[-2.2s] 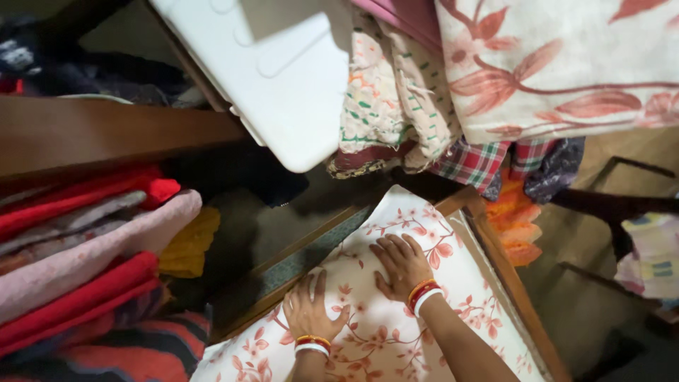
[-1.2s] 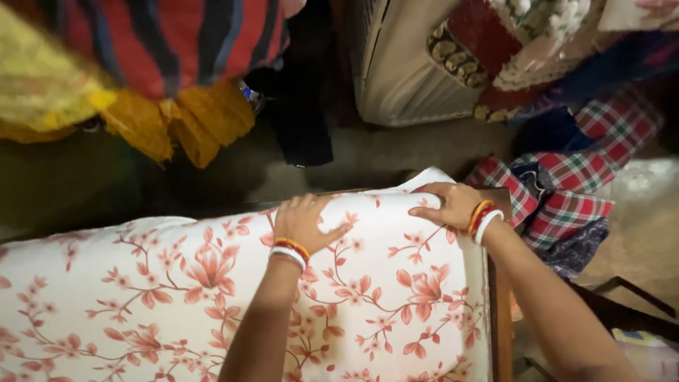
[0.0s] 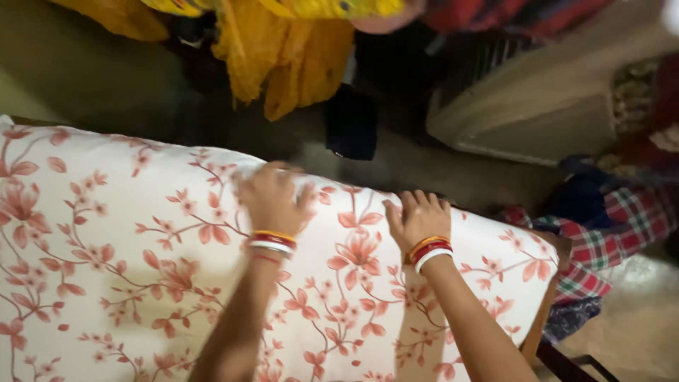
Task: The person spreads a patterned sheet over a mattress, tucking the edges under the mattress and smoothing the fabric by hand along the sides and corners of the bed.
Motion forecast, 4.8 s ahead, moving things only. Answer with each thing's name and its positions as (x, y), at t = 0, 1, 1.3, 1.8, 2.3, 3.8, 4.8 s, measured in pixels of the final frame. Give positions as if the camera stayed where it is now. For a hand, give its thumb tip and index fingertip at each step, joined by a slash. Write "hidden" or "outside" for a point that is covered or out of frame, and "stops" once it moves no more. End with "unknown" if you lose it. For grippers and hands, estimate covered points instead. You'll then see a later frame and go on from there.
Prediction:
white bedsheet with pink floral print: (244, 271) (129, 268) (153, 290) (189, 331) outside outside (312, 334)
left hand: (308, 186)/(297, 174) (274, 174)/(262, 164) (274, 172)/(263, 165) (287, 213)/(261, 189) outside (446, 327)/(417, 309) (518, 240)/(496, 223)
right hand: (389, 205)/(402, 199) (404, 200)/(410, 198) (409, 197)/(416, 196) (409, 185)/(419, 181) (397, 261)/(402, 213) (341, 295)/(323, 265) (401, 194)/(421, 177)

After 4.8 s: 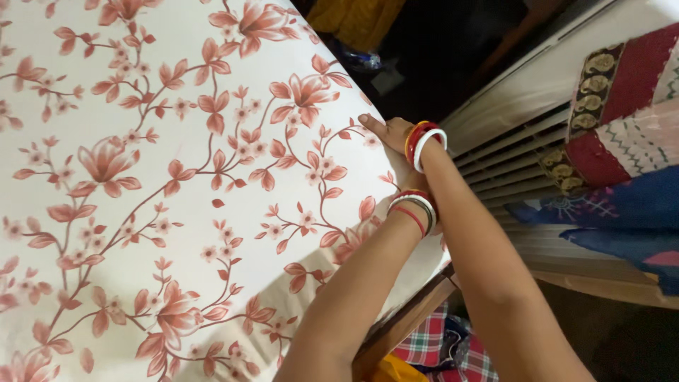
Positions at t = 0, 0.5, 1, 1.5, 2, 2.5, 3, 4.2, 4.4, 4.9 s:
white bedsheet with pink floral print: (180, 180) (170, 169) (4, 248) (11, 238) stops
left hand: (433, 232)/(422, 213) (423, 235)/(415, 220) (372, 354)/(374, 323) outside outside outside outside outside outside outside
right hand: (362, 116)/(385, 140) (375, 137)/(363, 118) (395, 196)/(401, 167) outside outside outside outside outside outside outside

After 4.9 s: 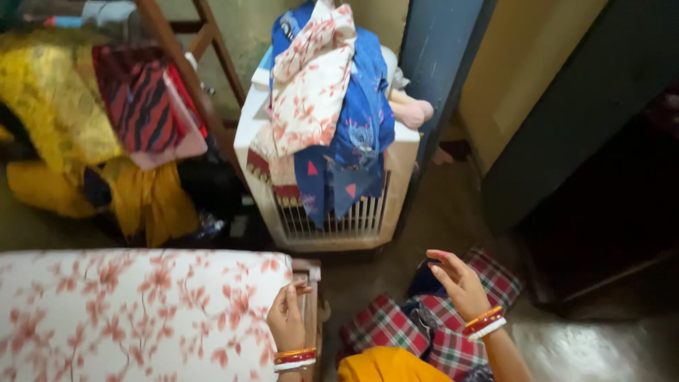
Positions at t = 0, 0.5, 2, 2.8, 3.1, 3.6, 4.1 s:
pile of blue and floral cloths on a white plastic lid: (324, 106) (324, 106) (321, 89) (318, 76) (319, 80) (319, 86) (296, 129)
beige cloth: (390, 69) (390, 69) (390, 69) (390, 69) (371, 81) (350, 133) (319, 210)
left hand: (291, 288)/(304, 286) (320, 191)/(331, 194) (380, 117)/(368, 82) (364, 97)/(342, 56) (366, 99)/(343, 58) (373, 104)/(358, 78) (327, 245)/(309, 241)
right hand: (434, 269)/(430, 255) (404, 200)/(404, 186) (404, 128)/(397, 102) (377, 94)/(374, 70) (380, 65)/(377, 65) unknown

